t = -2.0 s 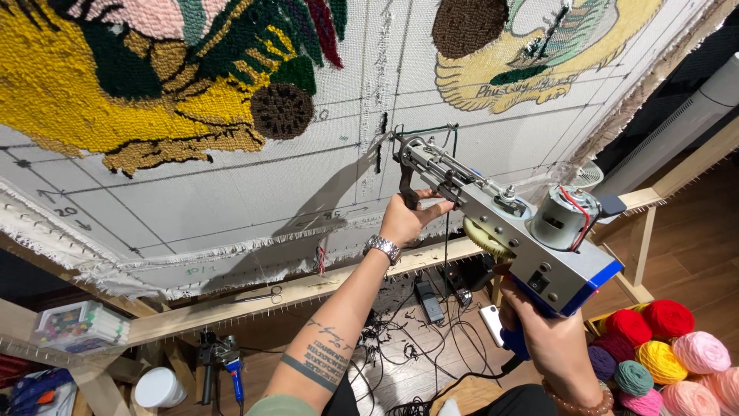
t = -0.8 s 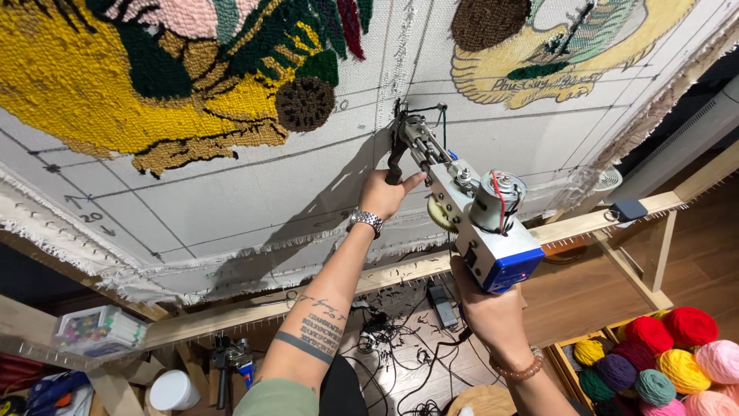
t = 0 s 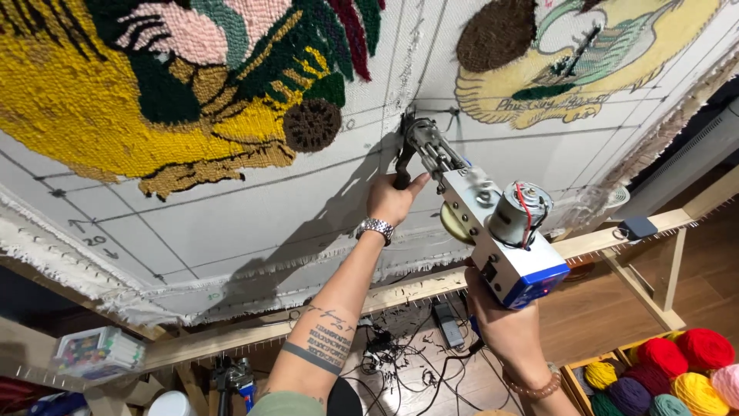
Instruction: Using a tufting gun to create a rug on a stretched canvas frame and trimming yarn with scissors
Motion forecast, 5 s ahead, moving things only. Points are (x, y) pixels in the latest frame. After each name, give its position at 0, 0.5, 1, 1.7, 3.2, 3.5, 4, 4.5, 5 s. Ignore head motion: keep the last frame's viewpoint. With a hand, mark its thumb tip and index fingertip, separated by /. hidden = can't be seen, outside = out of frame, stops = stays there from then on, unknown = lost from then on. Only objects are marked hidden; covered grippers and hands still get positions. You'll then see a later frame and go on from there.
silver and blue tufting gun: (491, 225) (498, 212) (510, 200) (621, 254) (662, 305) (660, 293) (661, 284) (670, 289) (678, 299)
left hand: (428, 175)/(399, 197) (429, 162)/(399, 184) (437, 147)/(416, 170) (520, 221)/(517, 205) (515, 304)/(490, 278) (589, 398)/(578, 365) outside/(614, 404) outside/(607, 399) (587, 388)/(574, 370)
right hand: (466, 280)/(472, 268) (477, 281)/(482, 256) (490, 271)/(496, 249) (605, 320)/(607, 316) (648, 370)/(647, 374) (632, 356)/(635, 355) (627, 350)/(627, 350) (647, 355)/(655, 373) (648, 366)/(652, 380)

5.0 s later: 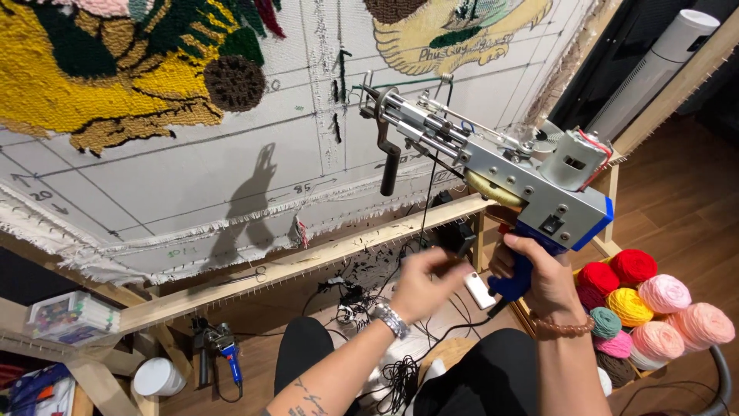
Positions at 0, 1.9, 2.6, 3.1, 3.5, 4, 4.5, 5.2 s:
silver and blue tufting gun: (523, 188) (511, 242) (512, 237) (504, 240) (502, 225) (476, 191) (447, 184) (410, 170)
left hand: (467, 270)/(460, 259) (419, 235)/(405, 234) (416, 239)/(411, 228) (416, 239)/(409, 228) (411, 224)/(405, 216) (393, 181)/(381, 186) (375, 175)/(365, 182) (340, 145)/(332, 158)
right hand: (504, 243)/(507, 253) (511, 280)/(511, 285) (533, 288)/(523, 281) (509, 282)/(516, 288) (507, 273)/(487, 261) (466, 242)/(467, 248) (442, 232)/(442, 236) (398, 216)/(411, 203)

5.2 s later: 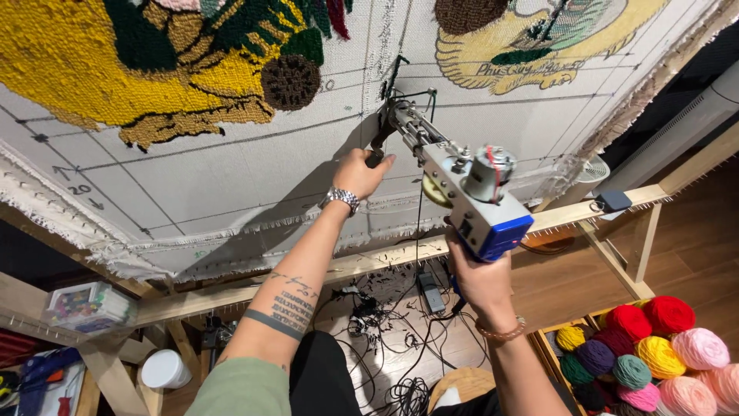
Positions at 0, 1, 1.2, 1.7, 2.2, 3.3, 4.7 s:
silver and blue tufting gun: (464, 196) (459, 183) (464, 176) (474, 167) (485, 147) (599, 212) (626, 259)
left hand: (388, 161)/(377, 173) (387, 134)/(369, 159) (389, 129)/(370, 154) (393, 113)/(372, 140) (398, 93)/(381, 122) (493, 198)/(508, 175) (418, 175)/(425, 114)
right hand: (448, 246)/(463, 233) (437, 231)/(440, 230) (441, 229)/(440, 228) (451, 219)/(452, 213) (460, 197)/(459, 200) (582, 272)/(588, 278) (615, 319)/(612, 317)

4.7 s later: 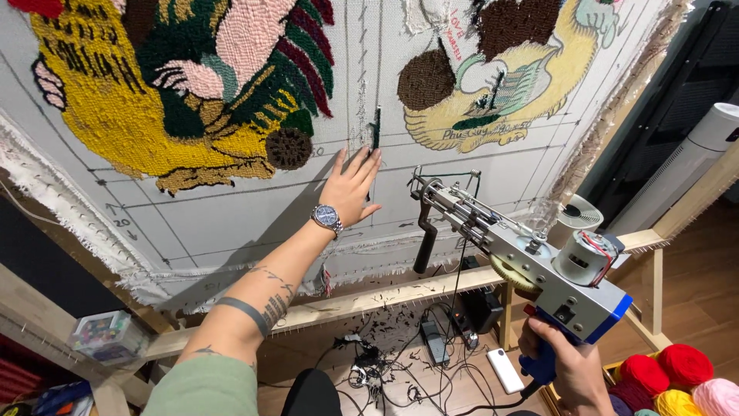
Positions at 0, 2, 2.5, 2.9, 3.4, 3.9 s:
silver and blue tufting gun: (537, 268) (464, 276) (471, 285) (457, 286) (421, 281) (410, 277)
left hand: (380, 208)/(381, 159) (414, 278)/(416, 276) (414, 282)/(415, 288) (387, 276)/(406, 285) (357, 283)/(356, 308) (350, 285)/(352, 306)
right hand: (531, 320)/(533, 320) (484, 329)/(490, 307) (491, 338)/(497, 318) (484, 336)/(491, 317) (469, 328)/(461, 292) (445, 328)/(448, 310)

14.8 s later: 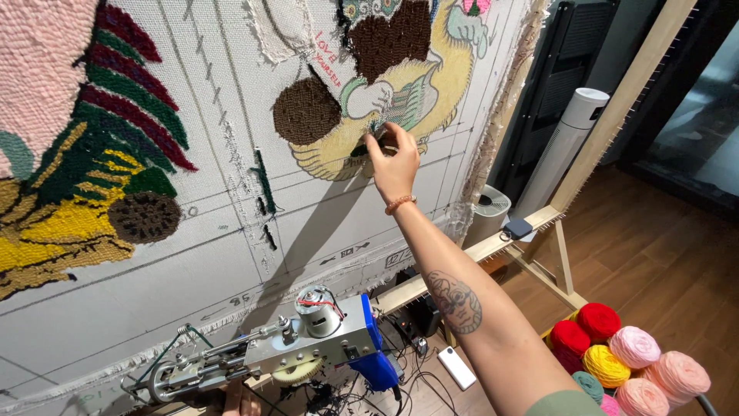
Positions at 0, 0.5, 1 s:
dark green yarn scrap: (378, 127) (374, 145) hidden
right hand: (367, 137)/(386, 123) (366, 149)/(374, 145) (345, 210)/(349, 223)

